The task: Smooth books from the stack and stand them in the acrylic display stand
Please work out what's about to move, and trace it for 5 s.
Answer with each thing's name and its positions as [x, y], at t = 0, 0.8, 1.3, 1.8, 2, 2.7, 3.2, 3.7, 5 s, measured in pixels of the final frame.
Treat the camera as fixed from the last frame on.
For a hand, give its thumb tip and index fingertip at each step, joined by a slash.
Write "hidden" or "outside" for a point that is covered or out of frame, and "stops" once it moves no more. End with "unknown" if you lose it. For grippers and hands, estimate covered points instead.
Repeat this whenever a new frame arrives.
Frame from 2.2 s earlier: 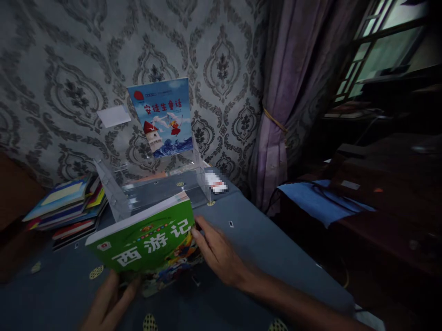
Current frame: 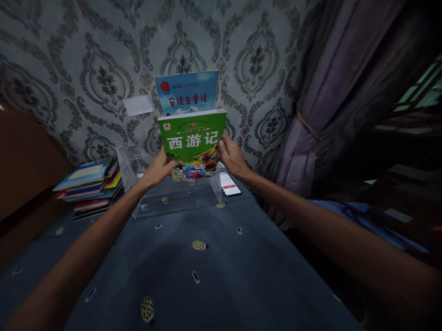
green Journey to the West book: [194, 145] [194, 158] [193, 158] [194, 157] [194, 159] stops
left hand: [177, 162]/[177, 146] [174, 161]/[172, 158] [173, 156]/[171, 160] [173, 157]/[171, 160] [173, 158]/[170, 160] [170, 159]/[167, 157] [170, 159]/[169, 159] [171, 156]/[170, 157] [171, 162]/[172, 160]
right hand: [219, 140]/[211, 140] [217, 150]/[213, 152] [215, 148]/[213, 148] [216, 149]/[215, 149] [216, 150]/[216, 149] [216, 150]/[214, 148] [215, 151]/[213, 150] [216, 152]/[216, 155] [217, 157]/[217, 157]

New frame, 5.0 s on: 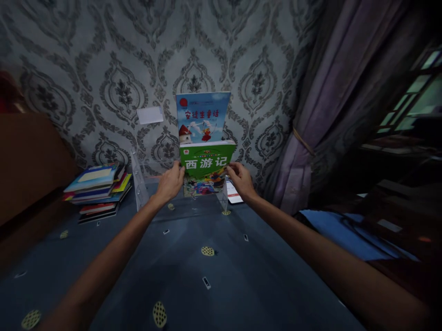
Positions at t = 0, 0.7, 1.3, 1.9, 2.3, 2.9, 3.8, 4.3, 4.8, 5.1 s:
dark blue little carp book: [93, 178] [93, 178] [93, 178] [93, 178] [93, 178] [93, 178] [92, 179] [94, 179] [84, 196] [76, 264]
left hand: [183, 168]/[183, 167] [174, 131]/[174, 131] [181, 129]/[182, 138] [175, 154]/[176, 149] [181, 173]/[183, 173] [184, 178]/[185, 177] [112, 187]/[111, 179] [96, 184]/[104, 180] [78, 217]/[92, 204] [45, 319]/[81, 280]
right hand: [226, 166]/[225, 166] [224, 165]/[224, 166] [220, 155]/[225, 166] [220, 152]/[224, 165] [224, 156]/[225, 167] [225, 161]/[221, 165] [207, 215]/[207, 205] [196, 229]/[193, 226] [195, 231]/[191, 229] [194, 234]/[188, 233]

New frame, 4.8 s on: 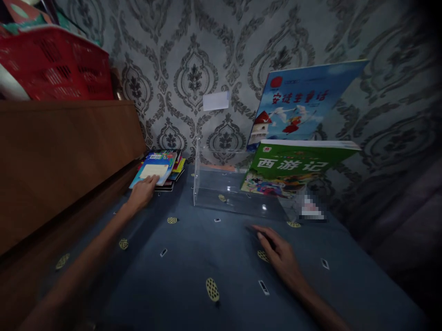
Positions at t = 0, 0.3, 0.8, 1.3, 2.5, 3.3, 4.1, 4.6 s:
dark blue little carp book: [153, 171] [147, 222] [216, 264] [233, 249] [236, 251] [233, 253] stops
left hand: [151, 186]/[159, 178] [131, 250]/[150, 234] [175, 285]/[201, 283] [228, 269]/[238, 254] [261, 275]/[259, 259] [260, 279]/[260, 259] [258, 275]/[258, 260] [257, 274]/[258, 259]
right hand: [258, 233]/[250, 229] [256, 236]/[247, 232] [261, 238]/[250, 232] [277, 250]/[263, 241] [296, 279]/[278, 272] [300, 288]/[282, 270] [299, 287]/[282, 267] [302, 284]/[286, 265]

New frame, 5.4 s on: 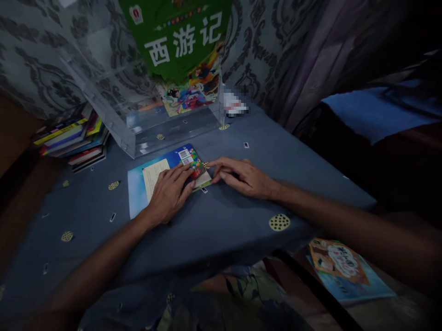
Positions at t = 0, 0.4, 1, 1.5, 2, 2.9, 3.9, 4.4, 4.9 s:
dark blue little carp book: [168, 179] [168, 180] [167, 179] [168, 178] [165, 177] [163, 183] [156, 187] [160, 185] [163, 184]
left hand: [194, 182]/[195, 172] [194, 182]/[196, 171] [193, 181]/[195, 171] [197, 187]/[198, 172] [188, 181]/[190, 166] [141, 188]/[142, 174] [127, 236]/[138, 228] [135, 221]/[131, 184] [137, 224]/[132, 184]
right hand: [219, 174]/[203, 169] [220, 171]/[206, 164] [218, 174]/[201, 168] [220, 172]/[204, 165] [213, 181]/[208, 185] [207, 191]/[206, 194] [203, 194]/[199, 192] [203, 191]/[201, 189] [132, 200]/[129, 188]

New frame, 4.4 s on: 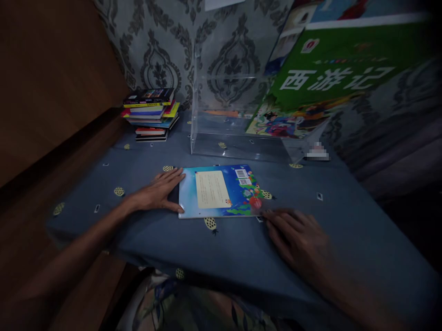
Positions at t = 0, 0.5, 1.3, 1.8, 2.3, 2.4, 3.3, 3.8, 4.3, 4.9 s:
dark blue little carp book: [219, 190] [219, 190] [217, 190] [220, 191] [220, 191] [221, 191] [214, 230] [223, 237] [259, 195] [249, 209]
left hand: [183, 211]/[186, 174] [182, 214]/[186, 174] [181, 213]/[186, 174] [183, 213]/[191, 177] [232, 243]/[246, 221] [225, 242]/[238, 222] [200, 207]/[201, 190] [204, 194]/[207, 193] [213, 169]/[221, 177] [264, 217]/[276, 210]
right hand: [268, 221]/[261, 217] [190, 191]/[187, 178] [240, 192]/[240, 171] [248, 236]/[251, 200] [250, 239]/[251, 205] [250, 239]/[251, 205] [250, 252]/[256, 214] [277, 239]/[261, 220] [303, 221]/[290, 233] [278, 224]/[277, 233]

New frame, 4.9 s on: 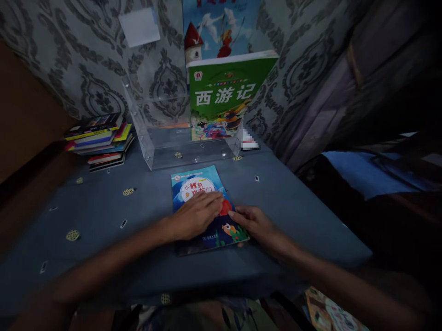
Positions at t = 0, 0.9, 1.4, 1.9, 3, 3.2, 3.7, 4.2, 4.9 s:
left hand: [216, 211]/[226, 202] [217, 189]/[223, 182] [228, 240]/[242, 237] [230, 251]/[243, 248] [185, 197]/[181, 180] [186, 197]/[182, 180] [186, 225]/[183, 187] [186, 253]/[184, 198] [186, 254]/[185, 199]
right hand: [222, 214]/[228, 221] [239, 229]/[240, 223] [241, 229]/[239, 225] [228, 211]/[220, 201] [190, 195]/[185, 183] [199, 183]/[199, 172] [203, 182]/[202, 170] [186, 207]/[187, 190] [207, 226]/[206, 200]

